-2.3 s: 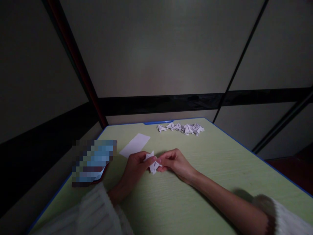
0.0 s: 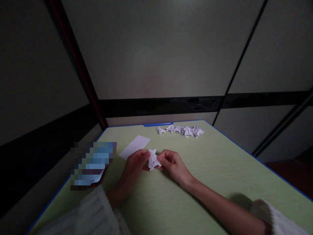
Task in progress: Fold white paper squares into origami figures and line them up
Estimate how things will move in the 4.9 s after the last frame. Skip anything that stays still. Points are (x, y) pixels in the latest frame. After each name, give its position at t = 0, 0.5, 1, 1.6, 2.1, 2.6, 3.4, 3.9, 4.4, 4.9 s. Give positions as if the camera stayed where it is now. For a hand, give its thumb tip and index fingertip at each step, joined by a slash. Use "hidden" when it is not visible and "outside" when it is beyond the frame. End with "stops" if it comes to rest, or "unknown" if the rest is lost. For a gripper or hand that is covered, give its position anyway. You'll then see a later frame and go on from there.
white origami frog: (153, 160) (152, 155) (172, 136) (185, 138) stops
white paper sheet: (135, 147) (135, 147) (135, 147) (138, 145) (142, 144) (156, 148) (155, 152) (153, 154) (155, 165) (161, 153)
left hand: (152, 154)/(153, 158) (154, 160)/(151, 163) (151, 162)/(151, 157) (130, 159)/(138, 151) (135, 151)/(138, 155) (146, 153)/(143, 160) (150, 156)/(147, 157) (158, 167)/(154, 167) (163, 174)/(159, 174) (148, 156)/(147, 158)
right hand: (156, 156)/(159, 163) (151, 167)/(157, 162) (173, 142)/(176, 141) (189, 137)/(189, 132) (182, 139)/(180, 137) (159, 164)/(159, 161) (162, 154)/(166, 158) (160, 159)/(164, 161) (161, 167)/(163, 172) (162, 153)/(167, 155)

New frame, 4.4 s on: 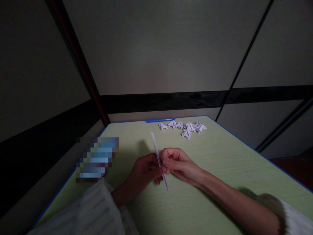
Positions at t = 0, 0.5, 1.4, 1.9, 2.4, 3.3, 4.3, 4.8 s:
white paper sheet: (159, 159) (164, 147) (161, 150) (158, 156) (156, 146) (162, 152) stops
white paper sheet: hidden (151, 148) (134, 145) stops
left hand: (166, 168)/(162, 168) (151, 150)/(150, 153) (152, 146)/(153, 144) (153, 152)/(154, 144) (153, 154)/(155, 151) (160, 157)/(161, 153) (161, 157)/(160, 155) (160, 158)/(160, 158)
right hand: (164, 161)/(166, 166) (165, 147)/(170, 150) (165, 148)/(171, 148) (169, 144)/(170, 142) (165, 147)/(170, 149) (167, 143)/(173, 149) (167, 144)/(175, 146) (166, 145)/(175, 138)

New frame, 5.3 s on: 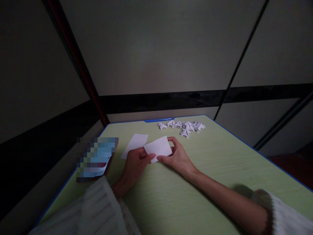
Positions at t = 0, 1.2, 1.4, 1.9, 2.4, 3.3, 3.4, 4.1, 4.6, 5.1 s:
white paper sheet: (158, 149) (159, 153) (160, 155) (163, 172) (177, 151) (156, 157) (156, 156) (157, 154) stops
left hand: (158, 156)/(153, 161) (157, 157)/(157, 147) (150, 147)/(147, 141) (159, 159)/(158, 166) (154, 160)/(154, 165) (150, 150)/(148, 156) (149, 149)/(148, 155) (151, 149)/(153, 154) (158, 154)/(155, 150) (158, 155)/(155, 152)
right hand: (159, 158)/(166, 142) (165, 157)/(162, 158) (165, 153)/(163, 156) (160, 156)/(165, 165) (176, 137)/(179, 144) (171, 142)/(171, 146) (170, 147)/(168, 144) (163, 149)/(167, 150) (164, 148)/(168, 149) (164, 149)/(170, 150)

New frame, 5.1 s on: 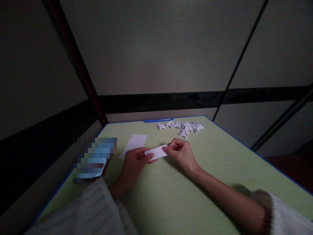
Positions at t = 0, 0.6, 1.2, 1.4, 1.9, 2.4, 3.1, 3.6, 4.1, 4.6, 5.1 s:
white paper sheet: (156, 153) (159, 157) (158, 154) (159, 156) (159, 161) (162, 169) (160, 162) (159, 161) (153, 152) (157, 154) (156, 152)
left hand: (157, 155)/(154, 152) (160, 161)/(158, 165) (160, 158)/(157, 162) (158, 160)/(156, 157) (156, 155)/(158, 159) (155, 166)/(156, 173) (154, 157)/(154, 162) (151, 157)/(151, 166) (146, 150)/(143, 160) (157, 158)/(153, 160) (153, 152)/(151, 155)
right hand: (163, 149)/(169, 151) (162, 150)/(169, 141) (164, 146)/(169, 134) (180, 134)/(183, 127) (164, 157)/(162, 161) (163, 165)/(163, 173) (164, 156)/(164, 164) (172, 155)/(170, 160) (166, 151)/(164, 142) (163, 152)/(164, 146) (162, 152)/(164, 147)

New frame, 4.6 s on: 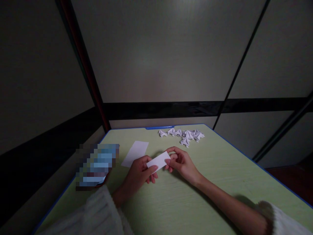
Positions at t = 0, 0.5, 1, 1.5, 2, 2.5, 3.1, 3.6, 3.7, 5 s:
white paper sheet: (158, 162) (158, 160) (158, 159) (159, 170) (162, 168) (162, 170) (159, 162) (158, 163) (158, 162) (160, 165)
left hand: (159, 166)/(155, 168) (155, 160)/(153, 163) (153, 158)/(151, 159) (158, 163)/(162, 175) (161, 166)/(156, 172) (167, 182)/(163, 181) (156, 164)/(152, 169) (154, 158)/(150, 160) (155, 160)/(151, 159) (159, 166)/(157, 164)
right hand: (165, 160)/(165, 155) (164, 160)/(166, 156) (165, 158)/(166, 151) (162, 164)/(166, 171) (163, 160)/(169, 168) (159, 175)/(165, 177) (165, 159)/(171, 167) (164, 161)/(168, 168) (164, 161)/(168, 167) (164, 160)/(169, 161)

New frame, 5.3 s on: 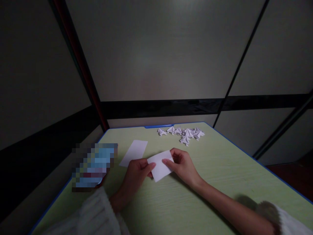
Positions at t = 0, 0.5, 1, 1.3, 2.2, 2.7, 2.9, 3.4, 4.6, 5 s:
white paper sheet: (160, 165) (156, 170) (156, 173) (156, 174) (154, 175) (155, 174) (156, 176) (158, 181) stops
left hand: (160, 165)/(153, 172) (154, 161)/(154, 168) (152, 159)/(151, 162) (153, 160)/(153, 163) (152, 159)/(151, 163) (149, 158)/(151, 164) (150, 158)/(154, 163) (154, 160)/(158, 166) (156, 161)/(156, 170) (156, 162)/(157, 170)
right hand: (162, 161)/(168, 161) (165, 172)/(150, 162) (162, 175)/(151, 167) (162, 175)/(152, 168) (160, 178)/(151, 169) (158, 187)/(153, 166) (159, 164)/(163, 169) (154, 171)/(160, 184) (155, 170)/(155, 185) (156, 170)/(153, 185)

